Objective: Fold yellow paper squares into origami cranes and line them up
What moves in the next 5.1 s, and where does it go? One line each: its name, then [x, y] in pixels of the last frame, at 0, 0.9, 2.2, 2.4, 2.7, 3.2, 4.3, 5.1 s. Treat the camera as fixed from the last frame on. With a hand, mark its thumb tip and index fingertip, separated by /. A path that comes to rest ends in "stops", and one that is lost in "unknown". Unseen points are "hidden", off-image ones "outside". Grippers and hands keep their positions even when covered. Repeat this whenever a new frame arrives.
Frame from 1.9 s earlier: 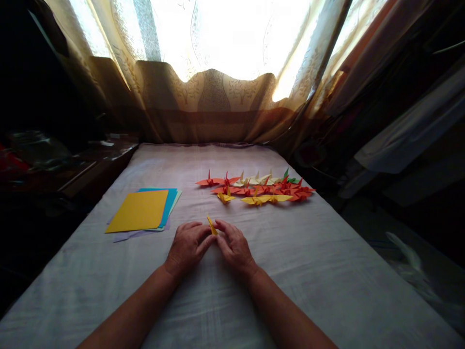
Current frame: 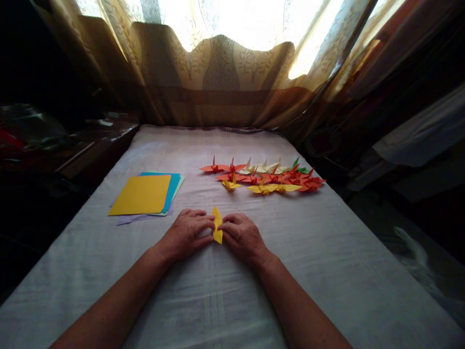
left hand: [211, 237]/[214, 232] [215, 224]/[214, 229] [213, 223]/[215, 222] [212, 222]/[217, 218] stops
right hand: [221, 231]/[217, 229] [222, 224]/[224, 229] [222, 225]/[221, 225] [223, 225]/[221, 227] [223, 225]/[221, 227] [218, 227]/[221, 228] [223, 225]/[223, 228] [221, 230]/[227, 229]

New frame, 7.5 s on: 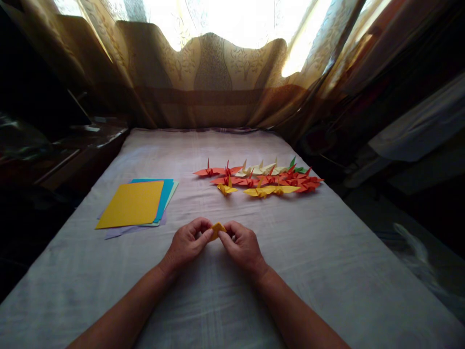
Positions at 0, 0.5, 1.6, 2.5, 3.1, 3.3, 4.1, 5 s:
left hand: [214, 230]/[213, 232] [217, 238]/[217, 229] [212, 235]/[212, 212] [214, 236]/[211, 234] [209, 238]/[207, 224] [209, 237]/[207, 222] [211, 239]/[212, 234] [212, 240]/[214, 238]
right hand: [221, 231]/[219, 236] [225, 226]/[222, 231] [223, 231]/[223, 239] [219, 234]/[218, 233] [218, 236]/[215, 225] [220, 235]/[218, 232] [224, 233]/[218, 234] [221, 236]/[219, 236]

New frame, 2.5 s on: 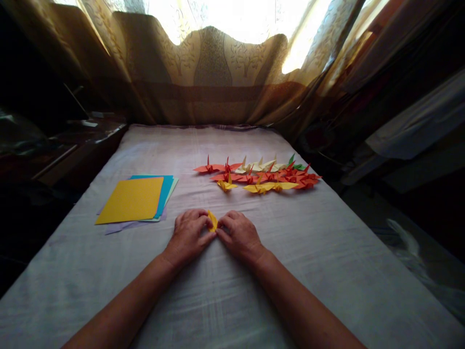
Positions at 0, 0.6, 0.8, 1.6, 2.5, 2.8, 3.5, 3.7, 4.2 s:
partly folded yellow origami paper: [213, 222] [213, 224] [212, 223] [215, 224] [216, 229] stops
left hand: [214, 232]/[211, 229] [209, 233]/[207, 220] [209, 233]/[207, 217] [211, 234]/[212, 229] stops

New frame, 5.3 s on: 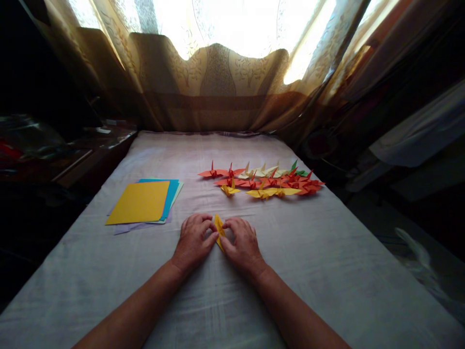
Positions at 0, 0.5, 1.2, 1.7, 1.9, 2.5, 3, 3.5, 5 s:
left hand: [214, 234]/[215, 233] [216, 234]/[216, 234] [216, 233]/[215, 234] [216, 227]/[220, 228] [216, 229]/[218, 220] [215, 234]/[217, 228] [213, 235]/[216, 234] [215, 235]/[219, 234] [208, 249]/[220, 239]
right hand: [222, 235]/[222, 229] [224, 233]/[222, 226] [221, 233]/[221, 222] [229, 231]/[223, 219] [227, 228]/[225, 217] [225, 231]/[221, 225] [230, 234]/[223, 231] [228, 235]/[222, 235] [230, 231]/[226, 232]

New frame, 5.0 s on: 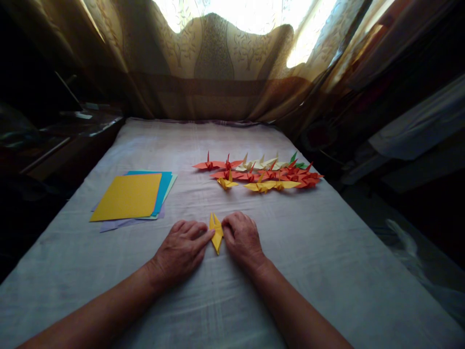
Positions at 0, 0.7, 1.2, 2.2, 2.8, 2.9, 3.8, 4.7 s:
partly folded yellow origami paper: [217, 234] [215, 231] [217, 229] [213, 230] [208, 227] [209, 227] [214, 233] [213, 237]
left hand: [204, 246]/[216, 235] [202, 239]/[206, 235] [211, 237]/[213, 222] [211, 230]/[214, 230] [207, 227]/[206, 228] [207, 227]/[207, 227] [211, 230]/[212, 233] [214, 234]/[214, 235]
right hand: [226, 226]/[222, 227] [222, 224]/[221, 226] [224, 226]/[220, 218] [215, 235]/[214, 227] [216, 239]/[212, 228] [219, 237]/[214, 227] [216, 231]/[216, 237] [215, 231]/[218, 240]

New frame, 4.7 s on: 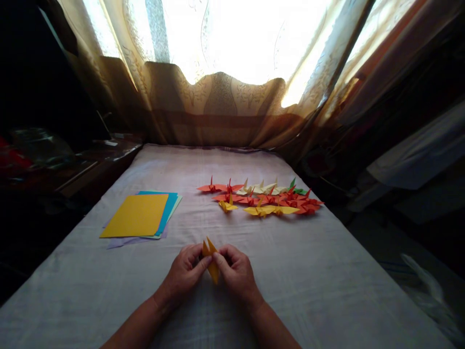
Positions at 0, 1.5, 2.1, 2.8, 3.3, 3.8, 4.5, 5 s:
left hand: [213, 257]/[213, 259] [211, 252]/[210, 254] [214, 258]/[208, 255] [208, 253]/[206, 251] [207, 251]/[206, 248] [206, 251]/[207, 247] [208, 253]/[209, 249] [203, 258]/[209, 255]
right hand: [214, 254]/[216, 264] [214, 257]/[214, 259] [215, 255]/[215, 258] [220, 253]/[219, 257] [219, 254]/[212, 253] [222, 252]/[214, 249] [219, 255]/[214, 250] [216, 259]/[212, 254]

